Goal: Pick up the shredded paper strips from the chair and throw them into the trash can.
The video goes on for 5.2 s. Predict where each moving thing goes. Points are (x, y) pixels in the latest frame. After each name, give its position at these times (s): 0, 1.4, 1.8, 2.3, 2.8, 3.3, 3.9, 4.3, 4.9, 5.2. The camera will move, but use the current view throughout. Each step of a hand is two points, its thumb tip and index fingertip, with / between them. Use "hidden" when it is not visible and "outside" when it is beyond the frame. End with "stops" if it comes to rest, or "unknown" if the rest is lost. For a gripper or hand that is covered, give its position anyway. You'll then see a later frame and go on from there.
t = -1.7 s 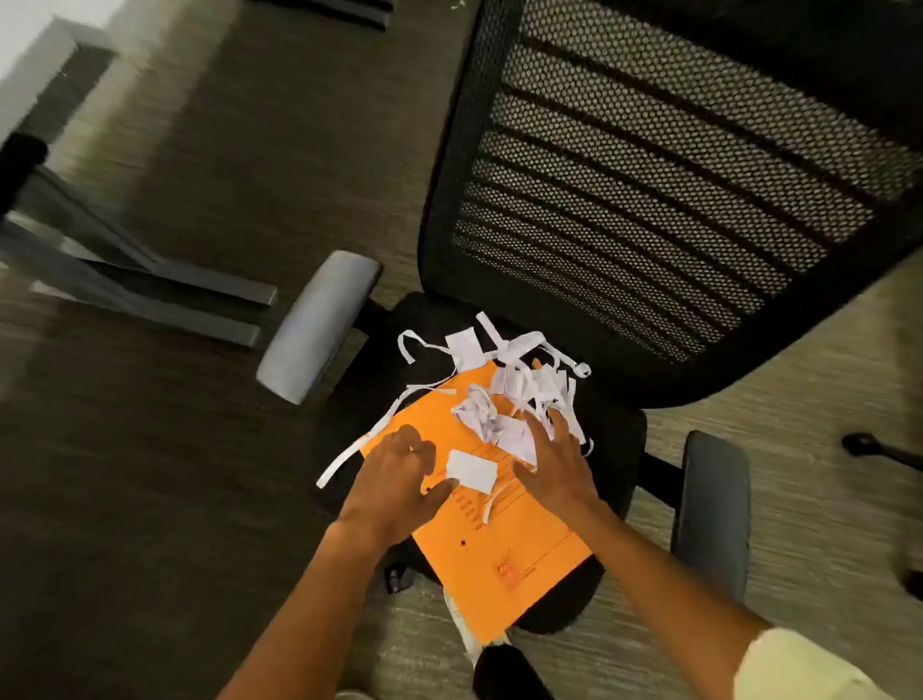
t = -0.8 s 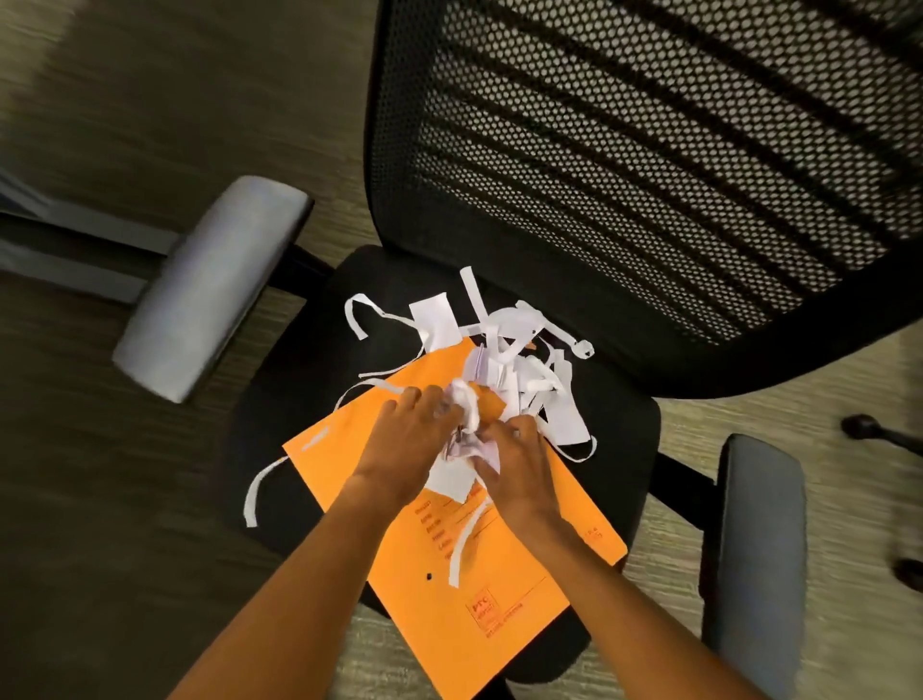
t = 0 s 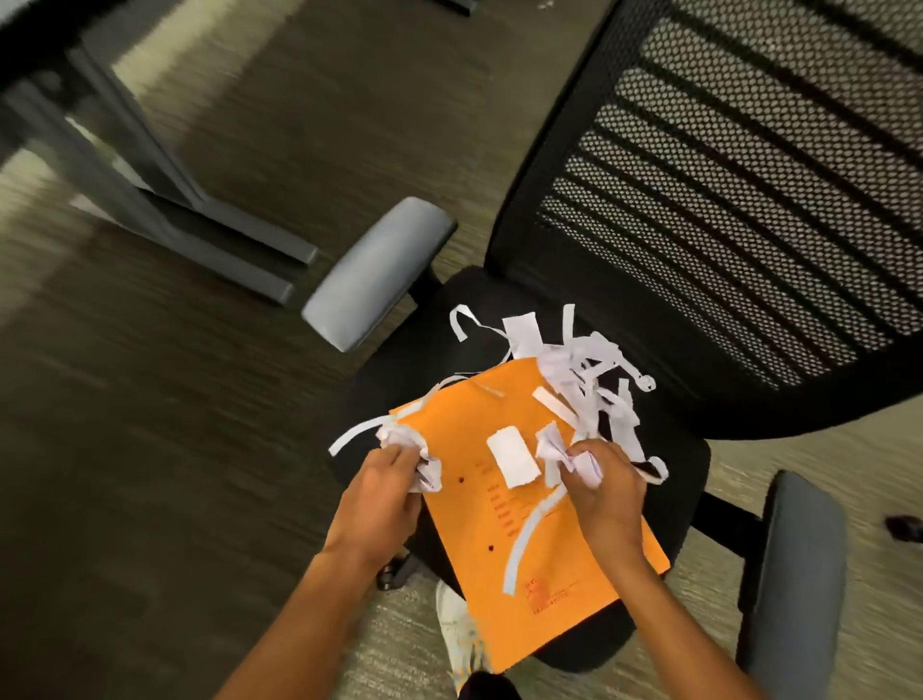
crumpled white paper wad: (411, 453) outside outside hidden hidden hidden hidden hidden hidden hidden
paper bunch with long strip: (568, 458) outside outside outside hidden hidden hidden hidden hidden hidden
left hand: (410, 489)/(421, 469) outside outside outside outside outside (126, 696)/(118, 629) (352, 559)/(333, 507) (515, 469)/(497, 429) (546, 443)/(528, 404)
right hand: (562, 465)/(567, 458) outside outside outside outside outside (269, 603)/(283, 556) (480, 516)/(495, 482) (598, 463)/(634, 430) (589, 451)/(616, 407)

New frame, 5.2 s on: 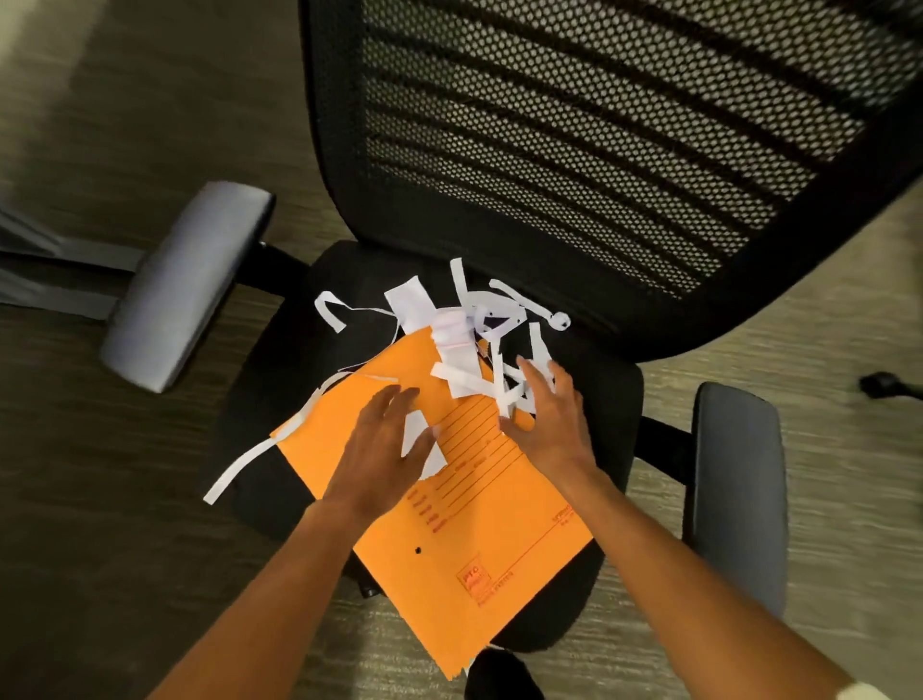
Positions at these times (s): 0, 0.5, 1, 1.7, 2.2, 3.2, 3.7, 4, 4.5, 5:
small bunch of white paper scraps: (456, 346) (456, 346) (470, 340) (427, 371) (345, 437) outside outside outside outside outside
bunch of shredded paper strips: (516, 381) (527, 410) (542, 412) (521, 379) (507, 373) (122, 673) outside outside outside outside
left hand: (437, 426)/(417, 386) (453, 400)/(448, 328) (464, 384)/(475, 352) (421, 376)/(415, 349) (343, 436)/(338, 439) outside outside outside outside outside
right hand: (503, 417)/(522, 359) (545, 426)/(533, 411) (558, 433)/(558, 416) (486, 385)/(539, 334) (506, 395)/(498, 381) outside outside outside outside outside

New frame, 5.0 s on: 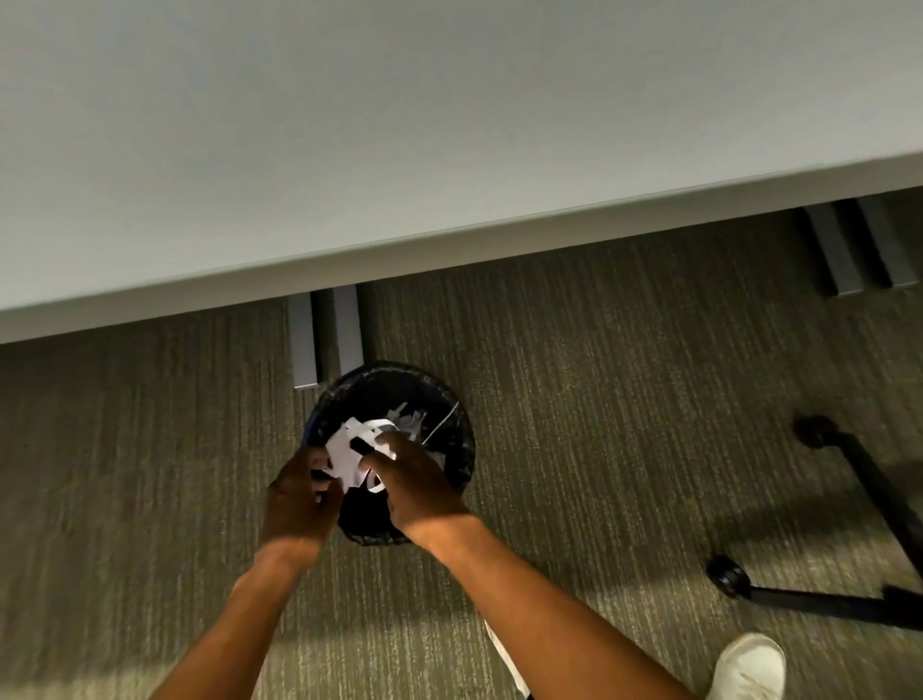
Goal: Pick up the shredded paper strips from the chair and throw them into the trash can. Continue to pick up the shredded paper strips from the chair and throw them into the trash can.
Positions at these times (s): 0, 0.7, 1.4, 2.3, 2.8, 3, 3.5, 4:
left hand: (336, 482)/(333, 459) (429, 456)/(420, 428) (783, 466)/(784, 453) outside outside outside outside outside
right hand: (394, 484)/(368, 458) (468, 467)/(458, 421) (878, 483)/(868, 463) outside outside outside outside outside

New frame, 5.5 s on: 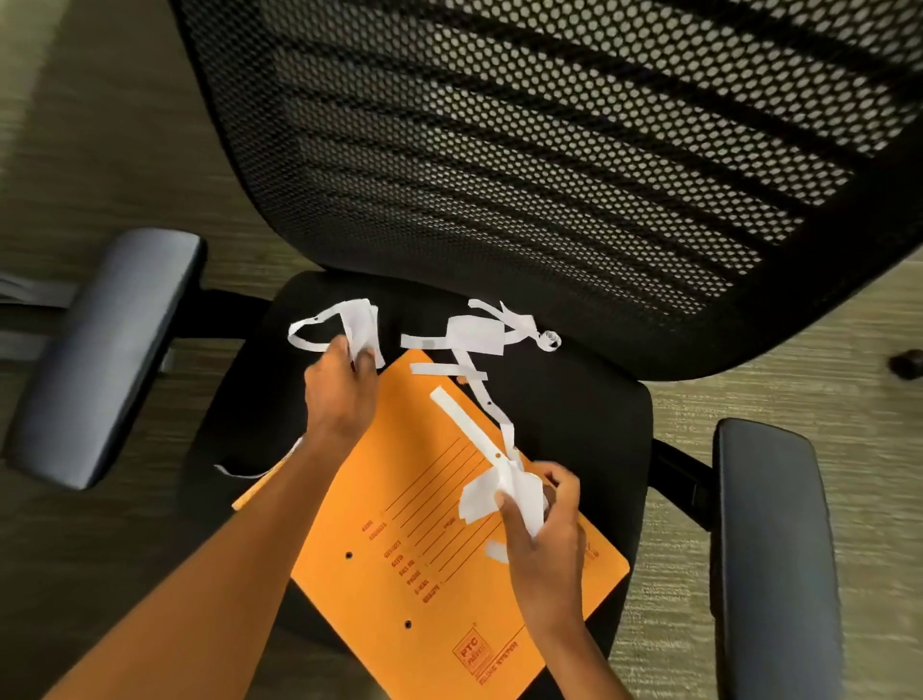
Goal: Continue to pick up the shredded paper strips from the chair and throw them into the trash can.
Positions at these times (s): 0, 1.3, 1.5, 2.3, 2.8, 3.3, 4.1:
long paper strips and scrap: (355, 329) outside outside outside hidden hidden hidden
bunch of paper squares and strips: (505, 491) outside outside outside outside hidden hidden
left hand: (365, 343)/(362, 364) outside outside outside outside outside outside
right hand: (501, 489)/(532, 465) outside outside outside outside outside outside/(167, 682)

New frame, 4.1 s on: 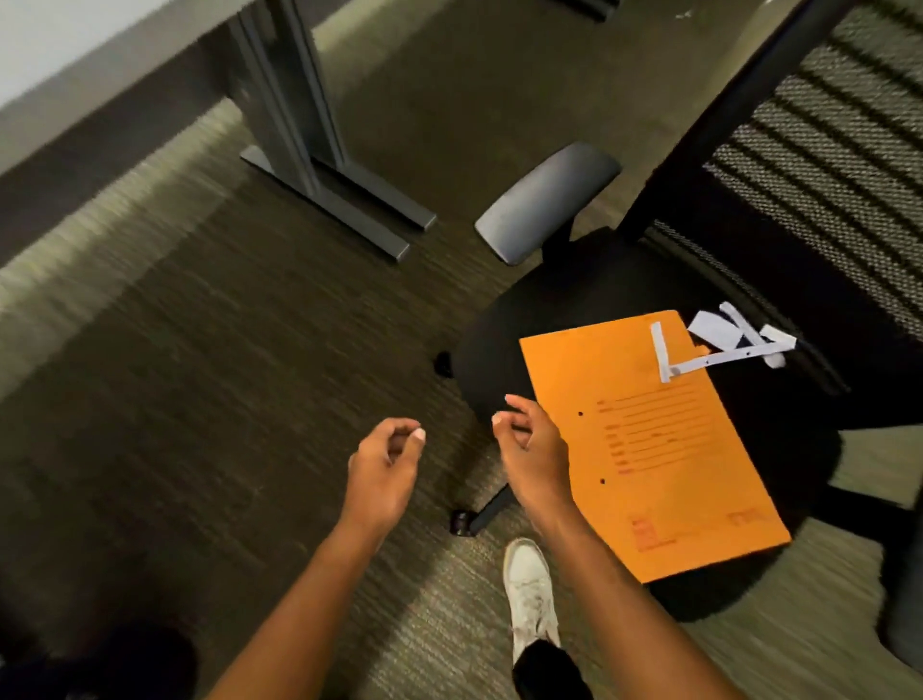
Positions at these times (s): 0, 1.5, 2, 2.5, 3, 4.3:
curled white paper strips: (759, 343) (791, 332) (839, 352) (840, 370) (809, 352) (722, 343)
left hand: (419, 433)/(421, 429) (687, 330)/(688, 321) (714, 351)/(732, 317) (709, 347)/(716, 331) (711, 320)/(718, 313) (709, 340)/(719, 329)
right hand: (499, 414)/(503, 396) (769, 360)/(767, 349) (779, 404)/(801, 385) (761, 433)/(782, 414) (723, 413)/(747, 394) (651, 366)/(656, 356)

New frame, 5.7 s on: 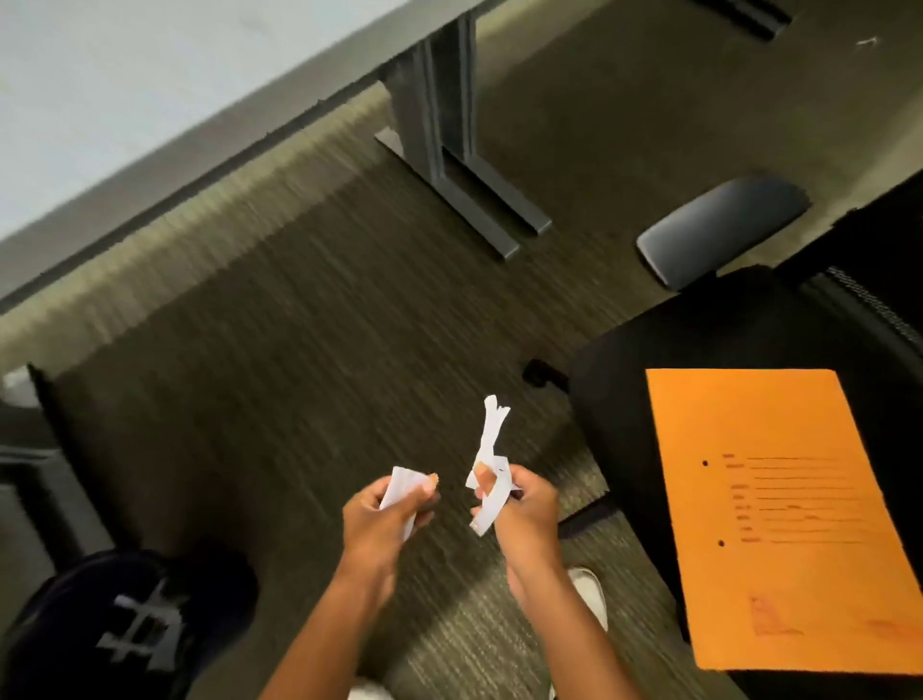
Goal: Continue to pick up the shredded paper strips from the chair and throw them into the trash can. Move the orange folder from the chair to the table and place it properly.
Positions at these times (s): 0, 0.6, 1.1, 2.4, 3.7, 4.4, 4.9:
orange folder: (790, 520) (790, 520) (790, 520) (790, 520) (752, 517) (803, 484) (882, 68)
white paper scrap: (405, 494) outside outside hidden hidden hidden hidden
curled white paper strips: (490, 462) (77, 669) outside hidden hidden hidden hidden
left hand: (435, 485)/(427, 480) outside outside (292, 534)/(308, 528) (695, 564)/(700, 557) (700, 519)/(697, 501) (665, 113)/(656, 67)
right hand: (477, 467)/(471, 474) (81, 683)/(73, 685) outside (371, 497)/(352, 504) (878, 538)/(897, 549) outside outside

